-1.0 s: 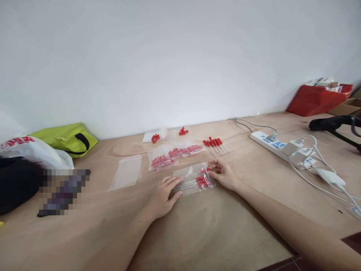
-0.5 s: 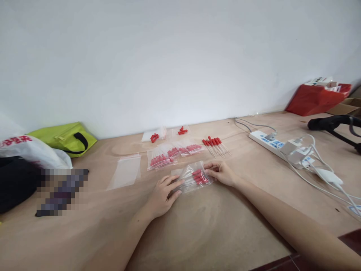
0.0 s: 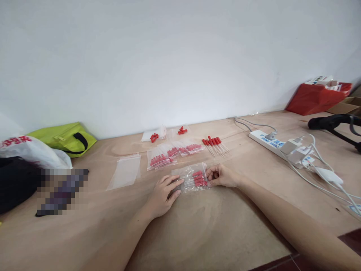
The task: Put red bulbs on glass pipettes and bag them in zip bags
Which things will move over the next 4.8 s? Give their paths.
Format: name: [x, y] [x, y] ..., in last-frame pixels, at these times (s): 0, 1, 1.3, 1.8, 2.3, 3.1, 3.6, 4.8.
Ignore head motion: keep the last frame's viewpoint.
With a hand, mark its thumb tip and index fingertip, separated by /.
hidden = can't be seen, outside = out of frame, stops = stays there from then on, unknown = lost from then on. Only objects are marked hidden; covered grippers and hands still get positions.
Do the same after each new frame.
clear zip bag: [191, 178] [191, 177] [191, 179] [191, 178] [191, 178] [190, 179] [193, 182] [177, 155]
glass pipette with red bulb: hidden hidden hidden [216, 160] [214, 164] [194, 175] hidden hidden
left hand: [178, 190]/[184, 181] [177, 191]/[186, 186] [178, 191]/[187, 186] [177, 191]/[187, 186] [177, 192]/[187, 184] [178, 191]/[186, 183] [179, 194]/[189, 188] [132, 172]/[128, 167]

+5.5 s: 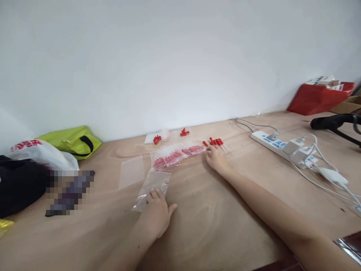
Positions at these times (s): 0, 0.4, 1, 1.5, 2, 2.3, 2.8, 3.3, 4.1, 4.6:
clear zip bag: [153, 190] [199, 189] [198, 186] [197, 186] [197, 186] [197, 186] [198, 185] [198, 185] [197, 182] [199, 177]
glass pipette with red bulb: [208, 147] [207, 148] [220, 165] [219, 167] [217, 169] [217, 167] [220, 165] [214, 169] [196, 187] [200, 180]
left hand: [173, 204]/[162, 194] [199, 221]/[198, 200] [189, 197]/[193, 187] [190, 197]/[194, 187] unknown
right hand: [207, 155]/[205, 152] [214, 154]/[212, 146] [217, 168]/[225, 150] [215, 171]/[220, 152] [215, 173]/[216, 155] [214, 169]/[219, 155] [217, 166]/[222, 153] [214, 164]/[219, 161] [205, 182]/[205, 183] [210, 179]/[209, 178]

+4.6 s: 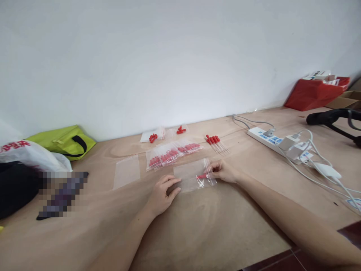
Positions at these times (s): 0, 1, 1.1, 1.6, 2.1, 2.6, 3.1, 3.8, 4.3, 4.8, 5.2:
glass pipette with red bulb: hidden [218, 145] [219, 152] [217, 157] [196, 175] [193, 176] [193, 176] hidden hidden hidden hidden
glass pipette with red bulb: hidden hidden hidden hidden [221, 144] [220, 143] [217, 149] [204, 169] [192, 173] stops
glass pipette with red bulb: hidden hidden hidden hidden hidden hidden hidden [221, 144] [221, 144] [218, 142] [220, 156]
right hand: [206, 177]/[205, 176] [214, 149]/[215, 138] [215, 155]/[220, 139] [212, 159]/[220, 148] [204, 171]/[207, 171] [217, 146]/[216, 145] [215, 147]/[219, 136] [209, 162]/[209, 162] [210, 159]/[209, 161] [213, 147]/[212, 146] [218, 153]/[224, 140]

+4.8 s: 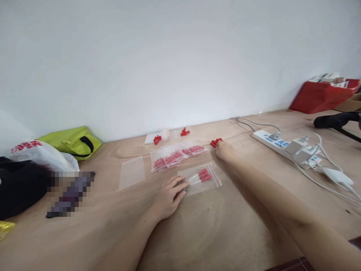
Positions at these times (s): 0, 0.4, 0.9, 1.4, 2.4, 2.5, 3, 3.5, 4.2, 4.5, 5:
glass pipette with red bulb: [222, 144] [224, 158] [222, 160] [220, 164] [198, 176] [198, 176] hidden hidden hidden hidden hidden
glass pipette with red bulb: hidden hidden hidden hidden [218, 147] [218, 147] [216, 145] [225, 152] [222, 161] [210, 167] [199, 174]
right hand: [218, 149]/[216, 148] [222, 155]/[228, 142] [219, 159]/[226, 150] [219, 163]/[223, 154] [208, 178]/[210, 179] [210, 175]/[211, 178] [217, 148]/[215, 145] [224, 150]/[232, 140] [218, 161]/[226, 156] [214, 162]/[218, 160] [208, 168]/[210, 167]

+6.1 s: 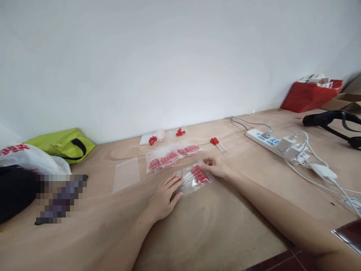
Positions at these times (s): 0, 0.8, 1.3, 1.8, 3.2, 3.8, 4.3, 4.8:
clear zip bag: [194, 177] [195, 148] stops
clear zip bag: [126, 174] [127, 172] [121, 153] [190, 186] [189, 183] [193, 183] stops
glass pipette with red bulb: hidden hidden [217, 145] [218, 144] [199, 177] [201, 177] [195, 185] [194, 187]
left hand: [181, 193]/[185, 181] [137, 176]/[129, 174] [129, 169]/[131, 158] [183, 207]/[189, 192] [182, 207]/[191, 192] [181, 202]/[189, 192] [181, 200]/[186, 185] [181, 200]/[186, 186]
right hand: [200, 165]/[201, 164] [206, 141]/[205, 143] [218, 148]/[220, 147] [220, 145]/[221, 146] [204, 176]/[208, 173] [205, 180]/[206, 174] [205, 182]/[198, 183] [216, 151]/[216, 152]

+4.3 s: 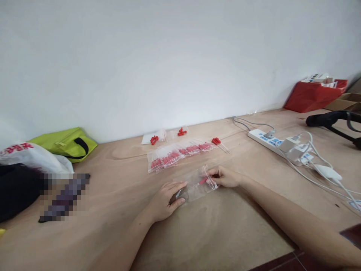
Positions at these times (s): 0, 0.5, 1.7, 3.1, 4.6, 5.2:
glass pipette with red bulb: [219, 145] [218, 145] [216, 164] [193, 185] hidden hidden
glass pipette with red bulb: hidden hidden [220, 144] [220, 145] [202, 174] hidden
right hand: [206, 182]/[200, 182] [218, 151]/[217, 152] [212, 162]/[219, 154] [222, 151]/[221, 151] [203, 174]/[206, 170] unknown

